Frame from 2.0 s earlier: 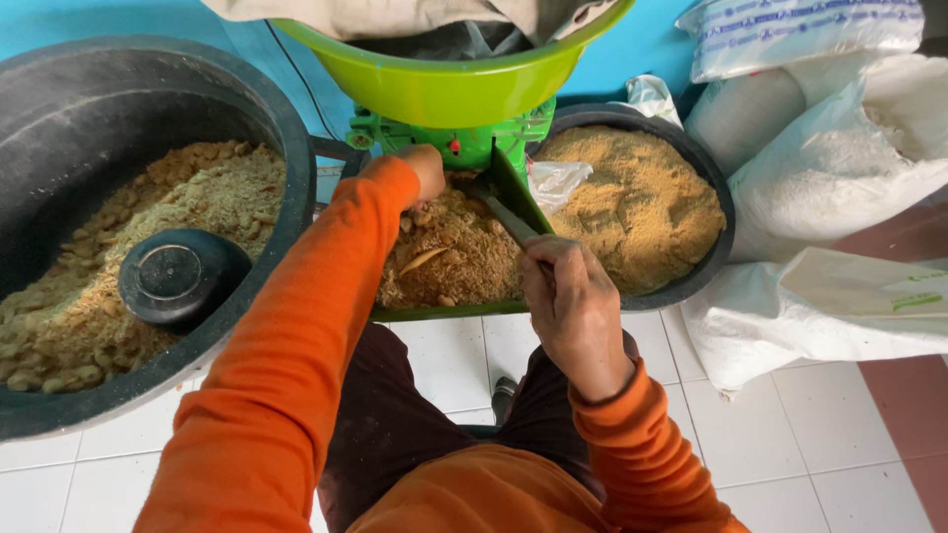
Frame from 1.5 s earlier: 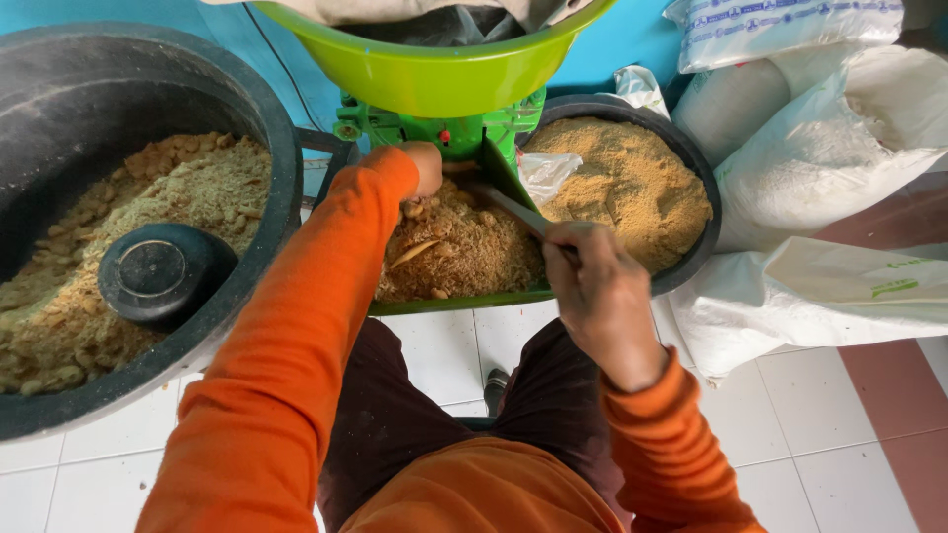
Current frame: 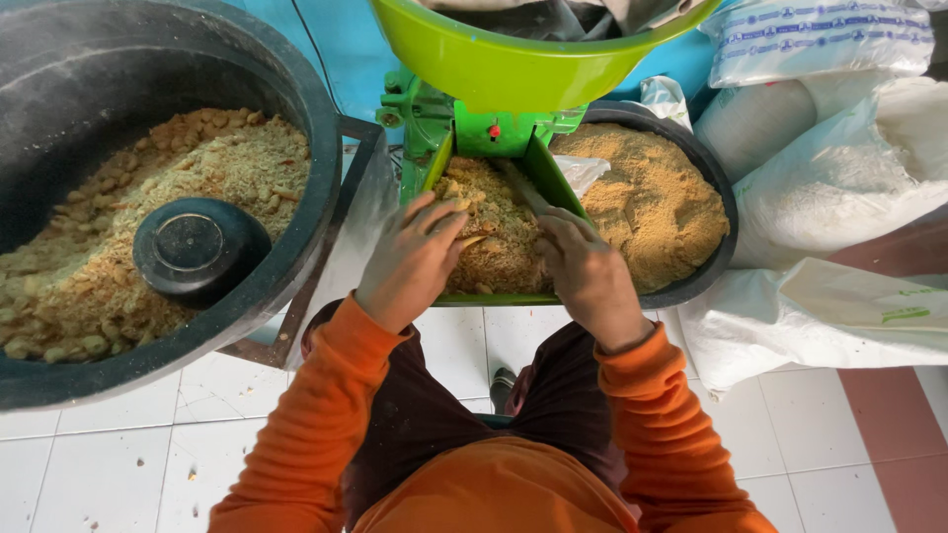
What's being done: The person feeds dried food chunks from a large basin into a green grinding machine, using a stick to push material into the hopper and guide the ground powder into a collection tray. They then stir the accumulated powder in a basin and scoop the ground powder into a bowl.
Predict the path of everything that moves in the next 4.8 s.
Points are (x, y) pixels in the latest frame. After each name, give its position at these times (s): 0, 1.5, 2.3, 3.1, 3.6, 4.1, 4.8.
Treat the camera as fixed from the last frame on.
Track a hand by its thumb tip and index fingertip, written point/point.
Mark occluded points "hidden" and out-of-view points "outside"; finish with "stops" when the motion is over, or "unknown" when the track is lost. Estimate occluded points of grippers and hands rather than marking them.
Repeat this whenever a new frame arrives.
long flat dark stick: (536, 203) (590, 182) (681, 242) (655, 250) (595, 213) (690, 239) (739, 264)
left hand: (461, 244)/(464, 213) (489, 222)/(492, 197) (540, 193)/(535, 194) (469, 202)/(461, 211) (264, 494)/(257, 470) (373, 312)/(367, 302) (524, 200)/(512, 203)
right hand: (549, 241)/(551, 220) (620, 214)/(639, 205) (711, 281)/(735, 276) (684, 295)/(710, 291) (624, 248)/(643, 243) (804, 276)/(837, 264) (856, 306)/(896, 298)

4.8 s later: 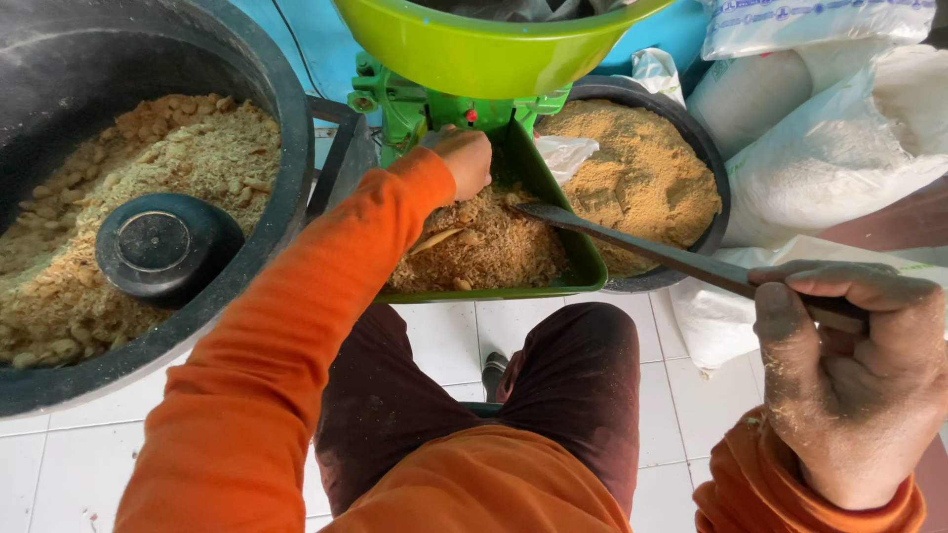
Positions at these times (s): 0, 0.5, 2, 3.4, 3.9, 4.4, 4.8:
long flat dark stick: (674, 258) (688, 267) (534, 197) (513, 190) (530, 205) (495, 208) (487, 212)
left hand: (485, 180)/(473, 183) (481, 170)/(480, 173) (372, 275)/(370, 259) (422, 221)/(420, 200) (419, 225)/(416, 194) (419, 229)/(414, 201) (419, 229)/(414, 203)
right hand: (777, 302)/(814, 294) (774, 301)/(812, 300) (580, 240)/(593, 227) (537, 233)/(544, 225) (591, 231)/(598, 219) (526, 242)/(543, 239) (525, 251)/(538, 244)

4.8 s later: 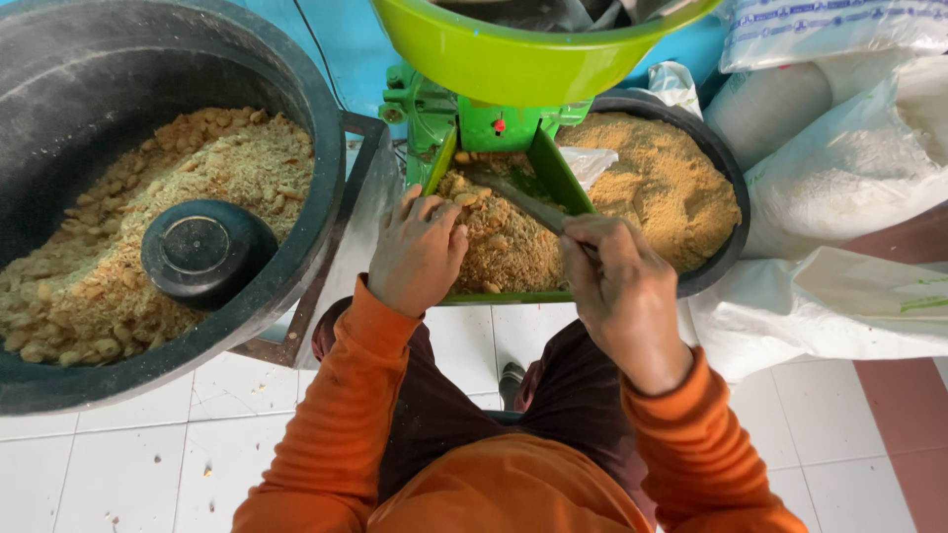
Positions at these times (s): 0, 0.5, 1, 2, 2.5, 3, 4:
long flat dark stick: (536, 210) (532, 208) (557, 223) (604, 221) (553, 208) (567, 203) (649, 233)
right hand: (571, 247)/(586, 239) (564, 252)/(578, 247) (574, 256)/(590, 250) (651, 250)/(668, 245) (579, 251)/(588, 244) (619, 247)/(622, 237) (727, 267)/(754, 250)

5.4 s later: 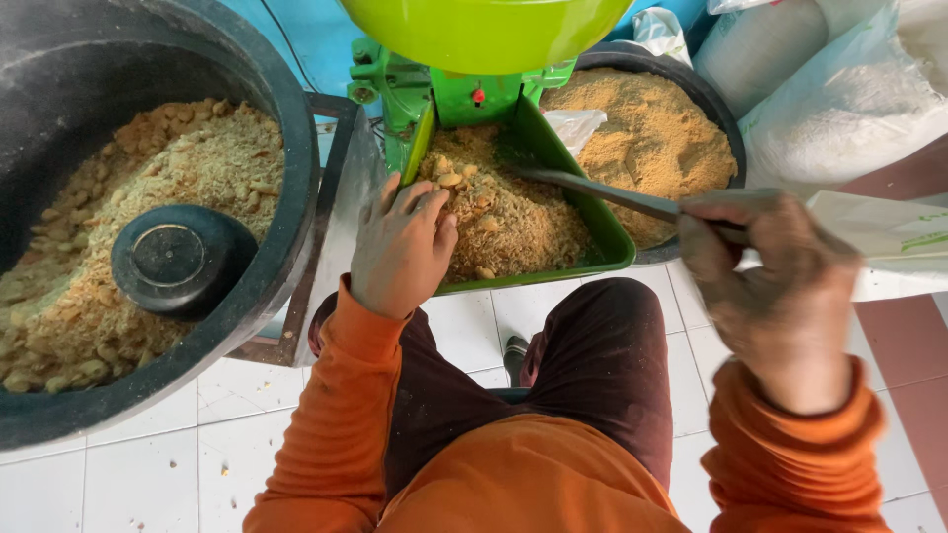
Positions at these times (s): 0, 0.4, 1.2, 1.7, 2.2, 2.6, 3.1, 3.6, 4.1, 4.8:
long flat dark stick: (630, 200) (546, 175) (602, 186) (610, 187) (542, 173) (582, 186) (693, 200) (655, 202) (608, 184) (719, 223)
left hand: (448, 222)/(442, 197) (452, 222)/(446, 195) (453, 221)/(446, 196) (451, 223)/(445, 197) (450, 224)/(444, 197) (449, 222)/(443, 195) (453, 222)/(447, 197) (455, 223)/(449, 200) (444, 198)/(458, 178) (489, 150)/(500, 144)
right hand: (680, 220)/(691, 214) (566, 216)/(573, 204) (651, 224)/(666, 213) (667, 215)/(683, 210) (556, 216)/(566, 206) (623, 222)/(634, 213) (762, 219)/(796, 209) (713, 227)/(736, 221) (638, 223)/(661, 215) (806, 275)/(830, 280)

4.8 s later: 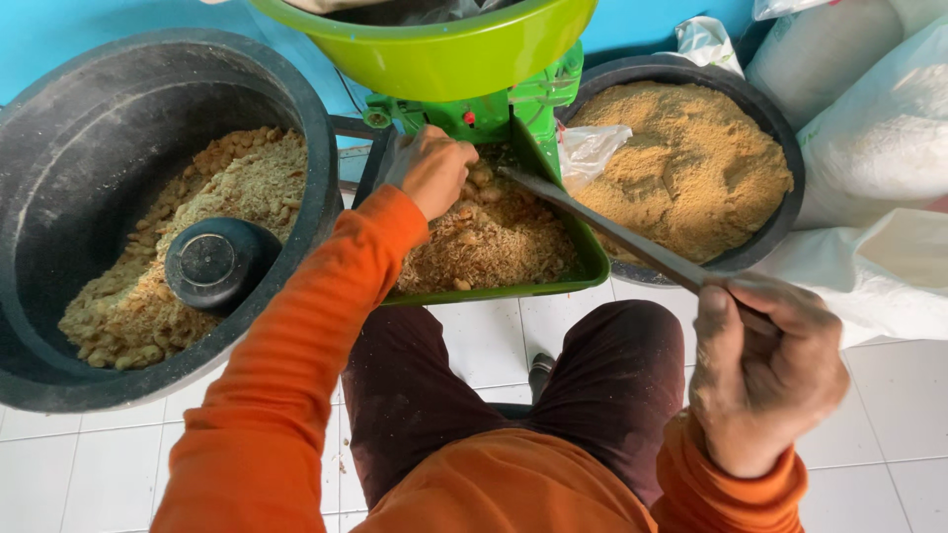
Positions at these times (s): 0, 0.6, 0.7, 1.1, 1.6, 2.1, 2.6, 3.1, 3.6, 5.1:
long flat dark stick: (630, 240) (543, 200) (543, 208) (474, 185) (529, 235) (463, 207) (483, 219) (443, 216) (451, 218) (470, 214)
left hand: (462, 169)/(473, 164) (426, 221)/(421, 201) (421, 218)/(419, 199) (404, 214)/(408, 189) (397, 217)/(398, 190) (399, 218)/(401, 193) (401, 217)/(403, 196) stops
right hand: (715, 296)/(741, 302) (576, 246)/(592, 238) (566, 235)/(580, 229) (494, 230)/(503, 221) (586, 257)/(605, 248) (496, 238)/(505, 236) (522, 241)/(531, 237) (479, 259)/(483, 252) (471, 251)/(481, 246) (505, 238)/(519, 236)

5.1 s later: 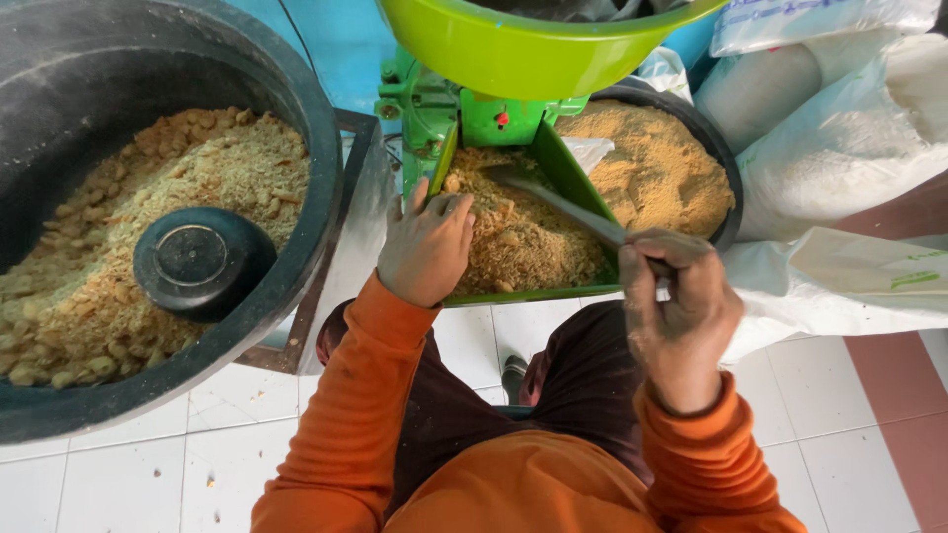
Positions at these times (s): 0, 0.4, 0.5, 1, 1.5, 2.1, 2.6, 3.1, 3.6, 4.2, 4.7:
long flat dark stick: (584, 218) (590, 213) (572, 201) (773, 253) (654, 220) (593, 190) (596, 193) (578, 190) (578, 212) (549, 204) (683, 220)
left hand: (468, 220)/(467, 196) (470, 221)/(469, 200) (471, 220)/(469, 200) (488, 214)/(514, 208) (503, 165)/(504, 132) (476, 208)/(468, 192) (466, 220)/(467, 195) (455, 224)/(459, 202) (454, 225)/(458, 203) (453, 226)/(459, 202) (522, 280)/(531, 237)
right hand: (621, 242)/(640, 241) (605, 238)/(622, 236) (597, 241)/(613, 234) (847, 260)/(880, 247) (707, 258)/(728, 256) (605, 227)/(618, 215) (620, 229)/(632, 221) (610, 216)/(629, 211) (601, 244)/(626, 233) (561, 249)/(570, 241) (793, 265)/(799, 270)

